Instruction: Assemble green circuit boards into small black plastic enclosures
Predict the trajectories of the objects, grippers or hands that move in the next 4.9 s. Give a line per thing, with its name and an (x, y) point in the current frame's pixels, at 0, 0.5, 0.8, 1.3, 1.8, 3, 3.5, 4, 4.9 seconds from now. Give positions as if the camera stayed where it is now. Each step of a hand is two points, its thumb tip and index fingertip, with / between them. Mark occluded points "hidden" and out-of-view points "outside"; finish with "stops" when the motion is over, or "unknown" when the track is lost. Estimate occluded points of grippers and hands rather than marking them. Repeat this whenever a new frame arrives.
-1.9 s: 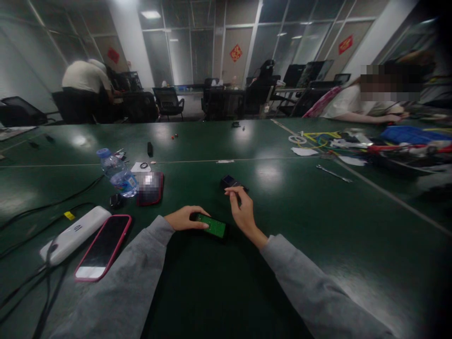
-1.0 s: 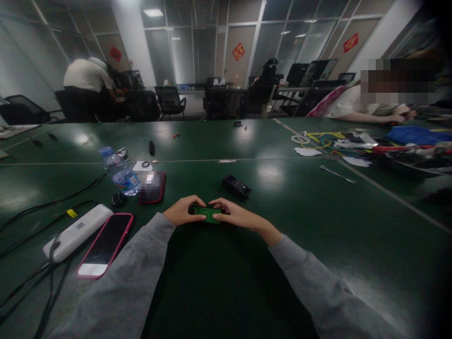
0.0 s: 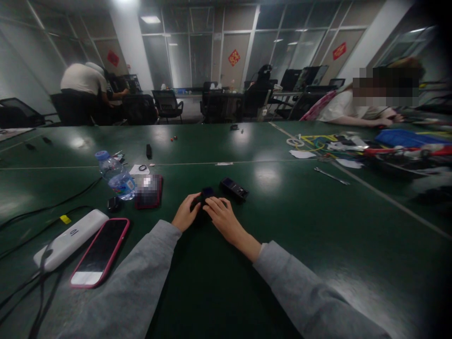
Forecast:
black plastic enclosure: (204, 200) (209, 196) (209, 196) (212, 198) (212, 198) (214, 196) (213, 195) (210, 192) (210, 192)
black plastic enclosure: (234, 189) (234, 189) (234, 189) (233, 191) (230, 195) (232, 193) (245, 189) (251, 190) (228, 191)
left hand: (201, 203)/(203, 193) (202, 205)/(206, 197) (207, 211)/(207, 194) (209, 215)/(210, 196) (209, 214)/(210, 196) (222, 209)/(209, 186) (222, 206)/(210, 187) (220, 203)/(209, 184) (219, 203)/(209, 185)
right hand: (213, 214)/(202, 207) (208, 215)/(203, 200) (215, 209)/(208, 195) (239, 201)/(240, 187) (231, 206)/(235, 194) (231, 203)/(236, 187) (243, 199)/(251, 185) (248, 197)/(259, 185) (228, 199)/(233, 186)

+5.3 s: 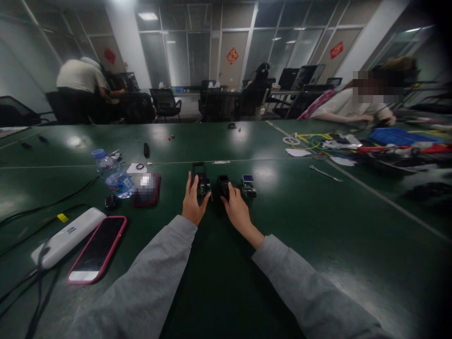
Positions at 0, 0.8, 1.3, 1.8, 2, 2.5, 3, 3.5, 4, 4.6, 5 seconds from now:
black plastic enclosure: (200, 178) (188, 191) stops
left hand: (208, 194)/(196, 176) (198, 199)/(187, 185) (195, 200)/(187, 186) (201, 203)/(197, 188) (198, 203)/(195, 188) (195, 201)/(197, 188) (199, 202)/(199, 188) (199, 202)/(200, 189) (198, 200)/(199, 188) (198, 205)/(192, 215) (197, 214)/(196, 222)
right hand: (225, 196)/(229, 183) (225, 196)/(229, 183) (223, 197)/(229, 184) (216, 202)/(214, 188) (214, 205)/(208, 193) (215, 204)/(208, 193) (229, 196)/(224, 187) (247, 198)/(251, 188) (248, 198)/(249, 186) (253, 196)/(259, 182) (258, 195)/(257, 186)

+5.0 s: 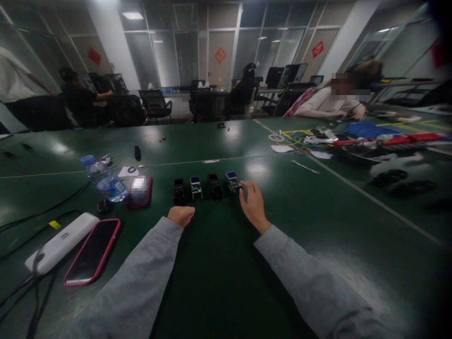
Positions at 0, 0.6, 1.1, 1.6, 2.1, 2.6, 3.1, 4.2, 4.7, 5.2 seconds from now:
green circuit board with small screen: (234, 182) (233, 184) (232, 187) (232, 188) (232, 187) (233, 186) (232, 187) hidden hidden (429, 289)
right hand: (243, 190)/(242, 183) (237, 193)/(238, 184) (232, 197)/(237, 183) (232, 198)/(235, 185) (232, 196)/(235, 187) stops

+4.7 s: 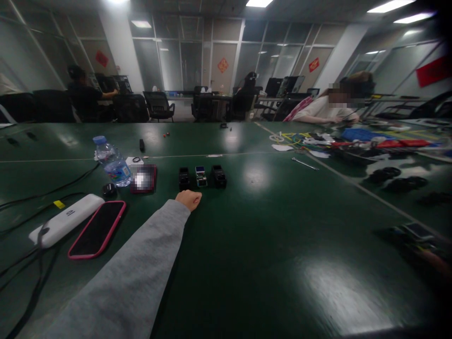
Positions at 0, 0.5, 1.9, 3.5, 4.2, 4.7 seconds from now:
black plastic enclosure: (218, 176) (218, 176) hidden (344, 221) (209, 210) (209, 210)

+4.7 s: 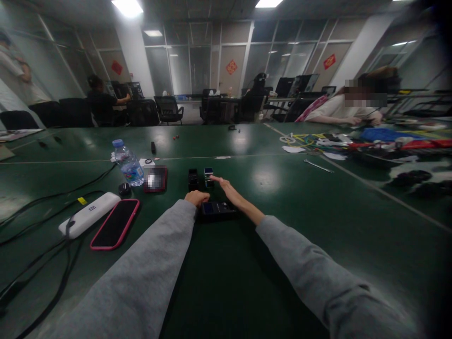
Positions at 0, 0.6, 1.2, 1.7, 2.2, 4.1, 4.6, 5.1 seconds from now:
black plastic enclosure: (194, 179) (194, 179) (194, 179) (194, 179) (192, 181) hidden (370, 213) (230, 190)
green circuit board with small screen: (210, 177) (220, 180) (281, 188) (324, 204) (398, 231) (398, 231) hidden hidden
left hand: (203, 202)/(205, 205) (204, 202)/(204, 204) (204, 201)/(204, 204) (203, 201)/(203, 204) (190, 179)/(188, 175) (196, 177)/(204, 185) (199, 179)/(205, 186) (200, 185)/(203, 185)
right hand: (224, 179)/(212, 178) (220, 189)/(222, 174) (282, 196)/(285, 183) unknown

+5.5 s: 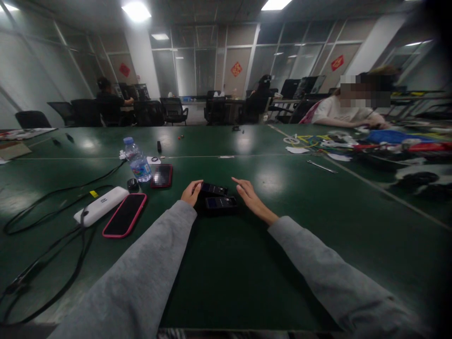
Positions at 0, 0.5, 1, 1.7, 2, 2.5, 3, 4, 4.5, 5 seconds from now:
left hand: (201, 185)/(203, 181) (205, 192)/(205, 185) (212, 205)/(210, 186) (212, 204)/(210, 187) (214, 207)/(212, 187) (215, 208)/(211, 188) stops
right hand: (240, 188)/(234, 179) (225, 214)/(227, 184) (226, 214)/(226, 186) (229, 205)/(224, 190) (229, 204)/(223, 190) (226, 211)/(223, 190) (226, 211)/(223, 189) unknown

